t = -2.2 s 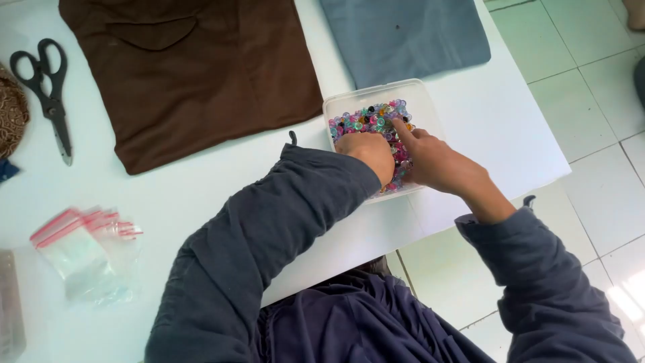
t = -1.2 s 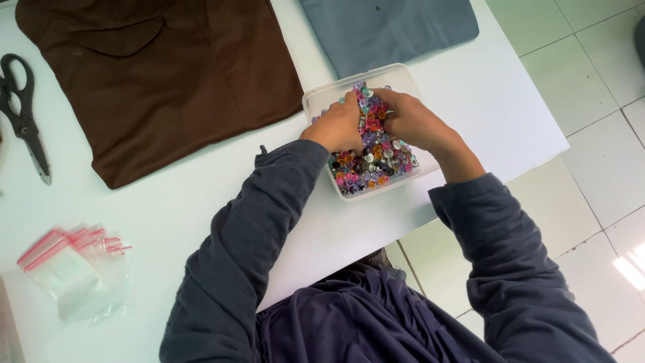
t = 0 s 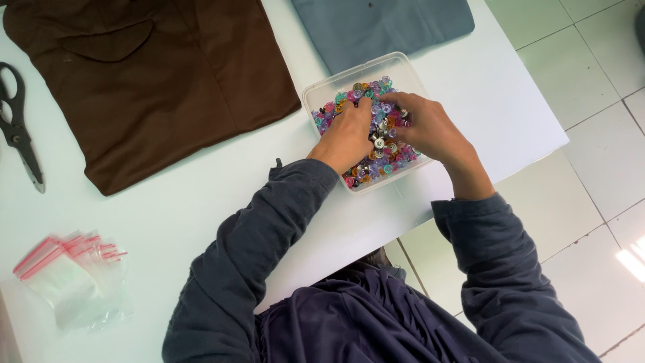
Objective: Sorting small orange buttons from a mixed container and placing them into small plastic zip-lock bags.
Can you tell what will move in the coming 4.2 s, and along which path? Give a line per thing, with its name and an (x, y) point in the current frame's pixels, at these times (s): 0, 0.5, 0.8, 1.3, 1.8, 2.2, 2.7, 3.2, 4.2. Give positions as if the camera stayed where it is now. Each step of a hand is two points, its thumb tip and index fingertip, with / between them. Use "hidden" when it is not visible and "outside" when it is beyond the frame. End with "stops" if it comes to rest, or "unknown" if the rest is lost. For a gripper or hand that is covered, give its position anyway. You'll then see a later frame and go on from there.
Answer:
left hand: (363, 139)/(364, 108) (369, 140)/(380, 129) (360, 120)/(368, 121) (367, 129)/(369, 128) (321, 146)/(331, 126) (242, 188)/(239, 166) (240, 188)/(242, 176) (249, 191)/(248, 183) (237, 168)/(244, 157)
right hand: (394, 133)/(382, 97) (401, 138)/(394, 117) (392, 131)/(385, 124) (380, 132)/(375, 125) (327, 147)/(326, 136) (247, 185)/(241, 176) (248, 193)/(246, 184) (250, 188)/(251, 180) (272, 202)/(260, 200)

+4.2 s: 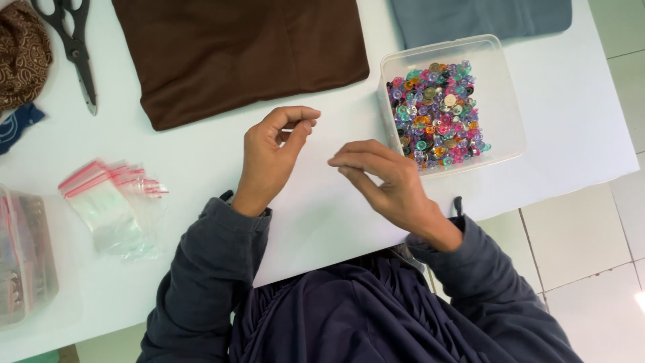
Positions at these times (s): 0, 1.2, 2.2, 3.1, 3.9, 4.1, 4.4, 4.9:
left hand: (306, 124)/(317, 113) (448, 109)/(453, 95) (293, 146)/(293, 134) (301, 150)/(296, 140) (381, 125)/(411, 117) (417, 120)/(427, 132) (438, 111)/(421, 126) (442, 117)/(451, 79)
right hand: (339, 166)/(330, 161) (448, 106)/(442, 98) (305, 142)/(301, 137) (310, 148)/(306, 144) (438, 128)/(427, 121) (468, 114)/(457, 107) (451, 123)/(447, 113) (453, 105)/(453, 100)

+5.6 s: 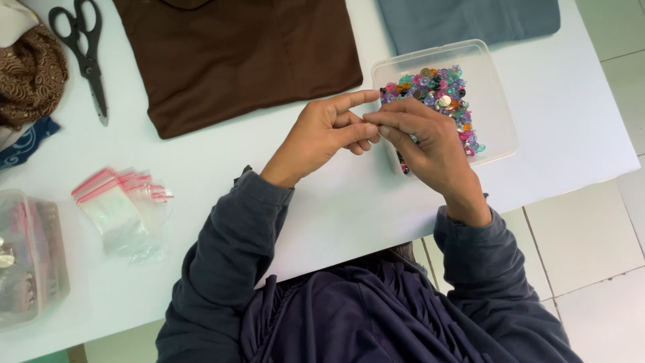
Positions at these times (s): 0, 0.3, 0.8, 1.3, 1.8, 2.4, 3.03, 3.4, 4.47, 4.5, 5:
small orange button: (369, 123) (342, 129) (298, 138) (309, 143) stops
small orange button: hidden hidden hidden hidden hidden hidden (444, 111) (415, 117) (322, 136) (315, 139) (315, 138)
left hand: (373, 131)/(377, 93) (310, 132)/(310, 103) (288, 139)/(287, 123) (302, 149)/(298, 141) (308, 139)/(306, 124) (424, 116)/(419, 129) (436, 110)/(446, 105) (438, 111)/(446, 100) (309, 131)/(313, 131) (301, 135)/(305, 129) (307, 147)/(305, 133)
right hand: (380, 126)/(368, 116) (314, 133)/(306, 125) (299, 137)/(296, 134) (315, 145)/(310, 137) (322, 154)/(314, 146) (447, 130)/(440, 116) (443, 115)/(450, 96) (444, 110)/(444, 99) (319, 142)/(321, 128) (313, 143)/(314, 130) (320, 141)/(315, 130)

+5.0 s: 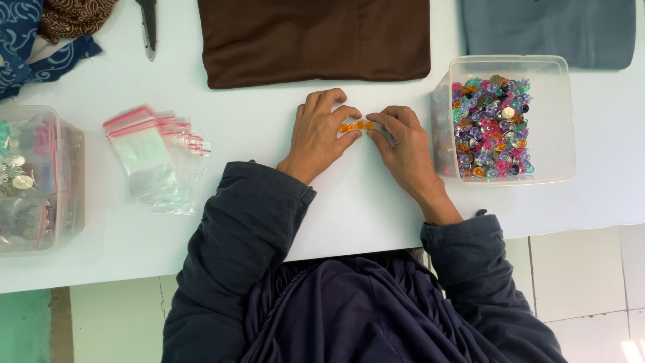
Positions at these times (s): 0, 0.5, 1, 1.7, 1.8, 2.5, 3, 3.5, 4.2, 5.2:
small orange button: hidden hidden hidden (524, 121) (511, 122) (425, 132) (369, 138) (368, 131) stops
left hand: (356, 133)/(358, 118) (412, 111)/(423, 94) (485, 133)/(486, 127) (518, 119)/(542, 88) (531, 124)/(541, 93) (388, 126)/(386, 92) (352, 135)/(358, 115) (344, 131)/(357, 117) (490, 127)/(502, 128) (489, 126)/(484, 125)
right hand: (374, 129)/(372, 117) (427, 141)/(421, 131) (514, 145)/(511, 132) (534, 128)/(558, 100) (522, 125)/(554, 94) (385, 134)/(386, 109) (371, 143)/(363, 112) (378, 135)/(366, 110) (560, 127)/(540, 111) (498, 133)/(506, 121)

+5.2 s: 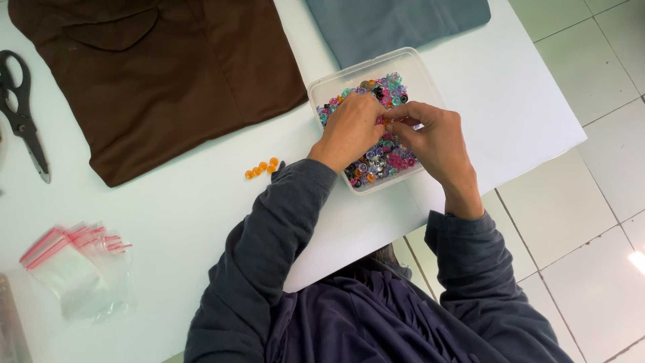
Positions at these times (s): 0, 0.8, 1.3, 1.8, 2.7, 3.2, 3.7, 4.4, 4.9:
small orange button: hidden hidden (263, 199) (270, 194) (264, 185) (260, 180) stops
left hand: (380, 123)/(375, 125) (301, 157)/(293, 119) (256, 206)/(250, 172) (246, 199)/(242, 173) (298, 143)/(312, 120) (376, 132)/(376, 126) (367, 140)/(368, 135) (387, 147)/(385, 90) (374, 137)/(399, 113)
right hand: (386, 130)/(387, 117) (299, 162)/(295, 147) (259, 206)/(252, 197) (270, 195)/(265, 191) (362, 138)/(349, 136) (415, 136)/(393, 111) (436, 133)/(411, 109) (417, 112)/(393, 93) (425, 120)/(405, 102)

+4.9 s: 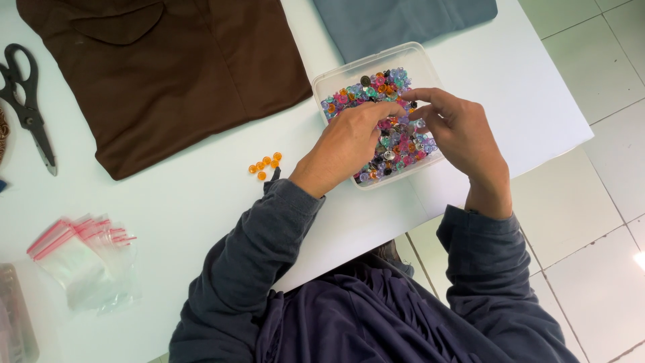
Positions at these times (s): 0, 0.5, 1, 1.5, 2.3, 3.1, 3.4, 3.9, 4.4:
small orange button: hidden hidden hidden hidden (265, 153) (271, 166) stops
left hand: (375, 132)/(400, 108) (382, 135)/(397, 120) (378, 128)/(379, 107) (292, 139)/(289, 121) (228, 157)/(235, 150) (267, 178)/(257, 160) stops
right hand: (427, 115)/(407, 97) (405, 141)/(396, 135) (379, 121)/(377, 110) (288, 149)/(284, 131) (266, 155)/(262, 147) (273, 175)/(251, 154) (269, 173)/(244, 153) (290, 160)/(253, 142) (289, 165)/(254, 148)

